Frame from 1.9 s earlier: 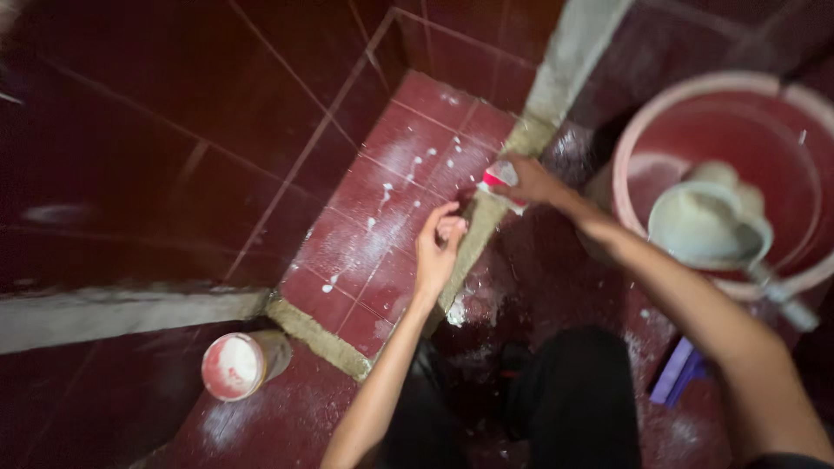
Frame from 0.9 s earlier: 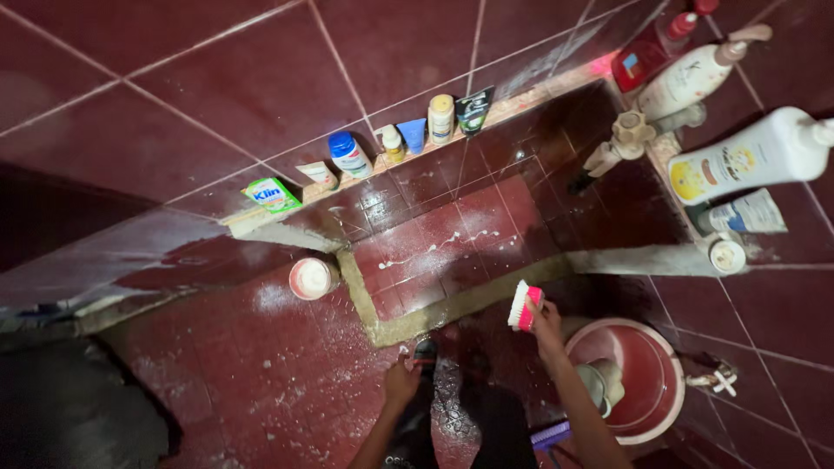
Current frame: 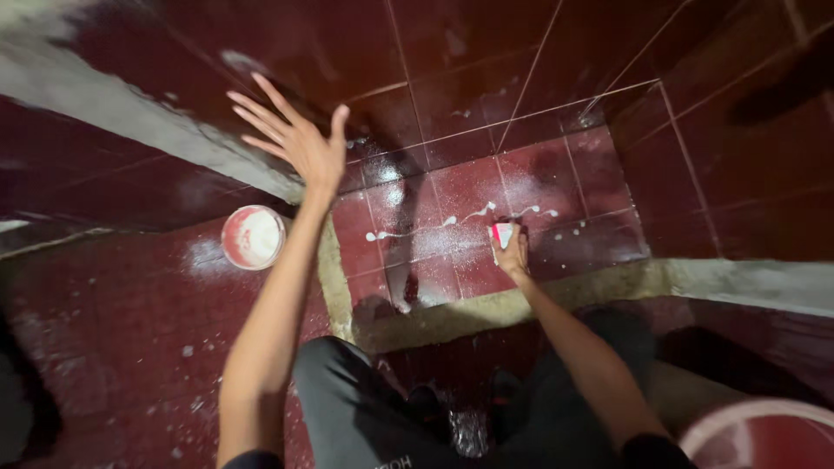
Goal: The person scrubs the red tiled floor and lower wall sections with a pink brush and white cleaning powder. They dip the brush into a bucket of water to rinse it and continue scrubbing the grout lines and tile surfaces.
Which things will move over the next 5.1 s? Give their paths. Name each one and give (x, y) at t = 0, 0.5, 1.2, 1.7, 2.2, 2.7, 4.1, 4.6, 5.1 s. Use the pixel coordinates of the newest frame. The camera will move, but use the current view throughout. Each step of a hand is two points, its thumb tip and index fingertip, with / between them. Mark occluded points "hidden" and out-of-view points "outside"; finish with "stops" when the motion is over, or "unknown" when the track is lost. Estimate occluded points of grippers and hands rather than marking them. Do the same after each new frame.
pink and white scrub brush: (503, 236) (475, 203) (431, 258) (414, 260) (414, 228) (496, 192) (368, 250) (356, 293) (361, 255)
left hand: (348, 98)/(256, 73) (389, 200)/(335, 169) (394, 272)/(384, 255) (406, 256)/(398, 239) (367, 252)/(367, 236) (356, 247)/(351, 233) (362, 323)/(329, 288) (333, 320)/(334, 293) (329, 319)/(332, 298)
right hand: (496, 235)/(519, 215) (469, 203)/(480, 195) (427, 261)/(426, 256) (416, 270)/(408, 261) (398, 245)/(405, 235) (456, 215)/(466, 204) (362, 260)/(367, 256) (354, 288)/(345, 281) (339, 272)/(339, 260)

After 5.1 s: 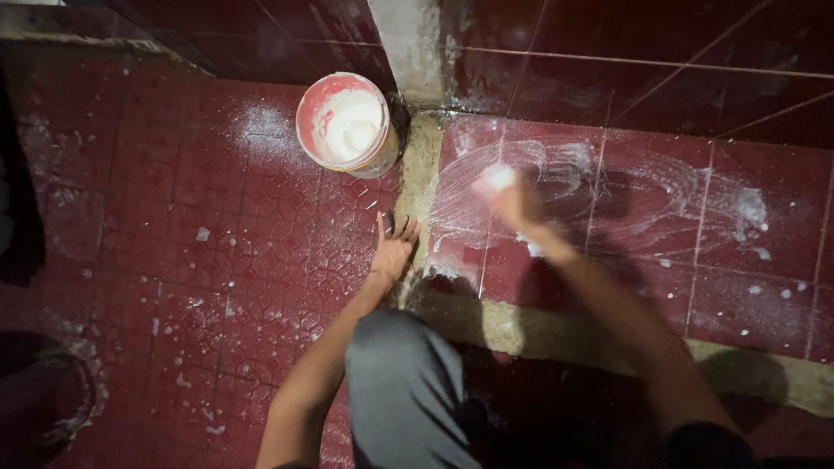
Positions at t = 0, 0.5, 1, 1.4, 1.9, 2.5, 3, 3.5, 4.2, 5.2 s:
pink and white scrub brush: (495, 181) (489, 150) (437, 200) (654, 142) (500, 127) (471, 145) (447, 178) (588, 184) (573, 258) (628, 316)
left hand: (404, 249)/(419, 223) (410, 270)/(417, 228) (416, 266)/(427, 222) (408, 241)/(415, 222) (413, 251)/(426, 217) (421, 263)/(420, 229) (415, 249)/(420, 219) (440, 214)/(429, 190) (536, 188)/(530, 162) (610, 219)/(617, 204)
right hand: (454, 191)/(459, 175) (476, 159)/(483, 142) (436, 199)/(440, 193) (629, 139)/(646, 127) (484, 133)/(482, 122) (454, 148)/(463, 135) (451, 199)/(465, 186) (563, 204)/(575, 193) (571, 277)/(582, 267) (653, 324)/(666, 319)

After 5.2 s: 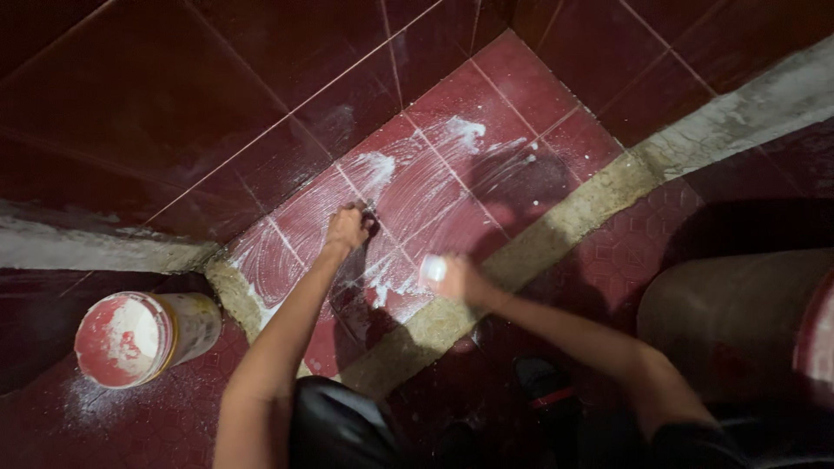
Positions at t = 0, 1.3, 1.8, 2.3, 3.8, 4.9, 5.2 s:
pink and white scrub brush: (434, 270) (546, 117) (603, 129) (552, 117) (474, 128) (411, 109) (383, 162)
left hand: (368, 225)/(364, 212) (459, 197)/(455, 187) (460, 223)/(455, 210) (488, 258)/(485, 202) (467, 253)/(443, 198) (474, 261)/(439, 216) (461, 265)/(442, 213)
right hand: (451, 260)/(457, 248) (543, 135)/(536, 107) (583, 132)/(595, 113) (540, 129)/(543, 114) (470, 128)/(474, 120) (409, 124)/(407, 105) (386, 168)/(388, 157)

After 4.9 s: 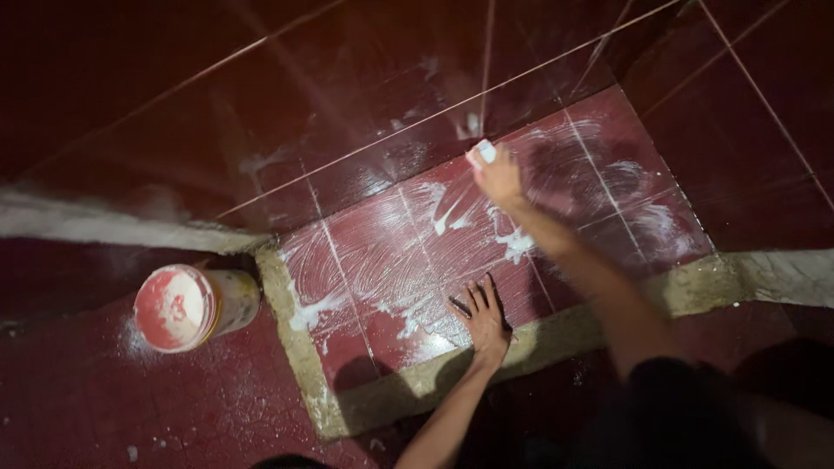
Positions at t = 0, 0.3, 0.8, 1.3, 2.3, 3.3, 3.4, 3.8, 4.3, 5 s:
pink and white scrub brush: (482, 155) (439, 205) (430, 236) (462, 255) (438, 300) (473, 221) (530, 187) (489, 199) (528, 148) (521, 119)
left hand: (507, 334)/(483, 278) (492, 337)/(487, 279) (360, 297)/(342, 260) (350, 289)/(338, 265) (381, 272)/(367, 245) (400, 272)/(376, 218) (400, 309)/(381, 243) (385, 305)/(391, 256) (389, 319)/(385, 257) (363, 296)/(376, 259)
right hand: (476, 171)/(479, 150) (440, 213)/(445, 200) (428, 244)/(433, 231) (458, 270)/(453, 262) (438, 304)/(443, 291) (465, 233)/(473, 216) (504, 203)/(517, 187) (475, 207)/(488, 195) (507, 175)/(510, 163) (524, 125)/(533, 115)

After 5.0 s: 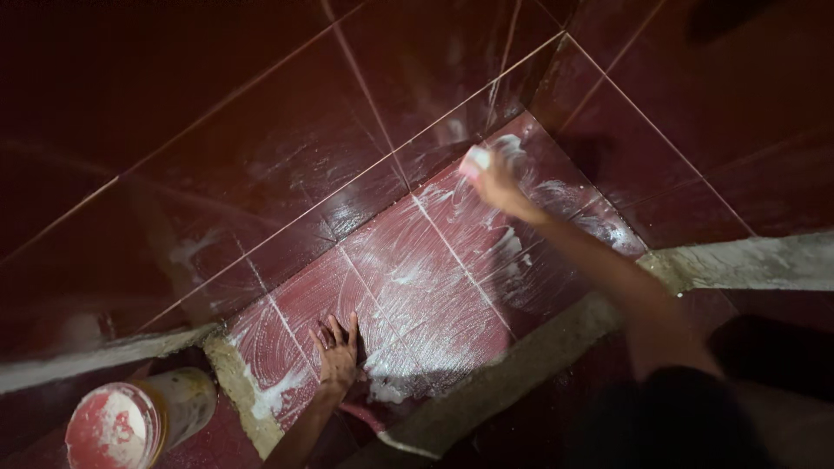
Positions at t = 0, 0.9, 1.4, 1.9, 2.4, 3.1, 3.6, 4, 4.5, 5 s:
pink and white scrub brush: (476, 162) (428, 197) (523, 162) (592, 178) (577, 213) (406, 327) (319, 363) (308, 385) (392, 373) (474, 305)
left hand: (340, 352)/(350, 312) (370, 370)/(354, 308) (354, 342)/(360, 304) (364, 355)/(348, 309) (329, 340)/(314, 313) (288, 338)/(275, 323) (273, 344)/(256, 333) (273, 348)/(257, 336) (296, 332)/(279, 318) (323, 321)/(307, 304)
right hand: (479, 168)/(486, 157) (424, 208)/(433, 190) (517, 189)/(512, 167) (566, 201)/(570, 189) (557, 227)/(553, 213) (385, 365)/(388, 358) (316, 386)/(323, 369) (306, 403)/(313, 400) (402, 392)/(392, 379) (471, 332)/(467, 315)

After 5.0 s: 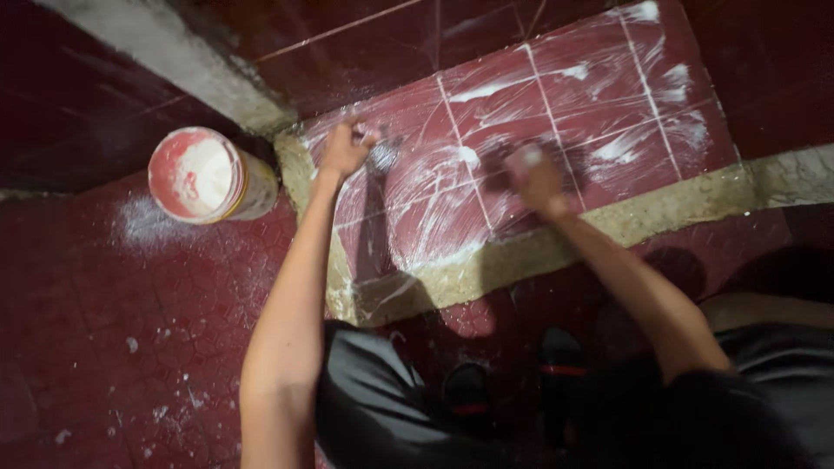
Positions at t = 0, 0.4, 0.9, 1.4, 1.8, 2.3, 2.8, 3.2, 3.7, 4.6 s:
pink and white scrub brush: (525, 162) (482, 223) (514, 240) (542, 224) (655, 146) (690, 94) (755, 116) outside (763, 21) outside
left hand: (383, 135)/(367, 118) (429, 125)/(413, 107) (522, 120)/(513, 106) (552, 130)/(544, 110) (540, 131)/(533, 111) (613, 108)/(606, 75) (650, 53)/(640, 19) (691, 49)/(687, 19) (640, 83)/(629, 61) (618, 73)/(605, 51)
right hand: (515, 188)/(515, 171) (482, 242)/(479, 223) (540, 231)/(547, 212) (567, 218)/(576, 198) (631, 155)/(650, 136) (672, 118)/(675, 83) (732, 124)/(767, 98) (749, 11)/outside (752, 40)/(759, 2) outside

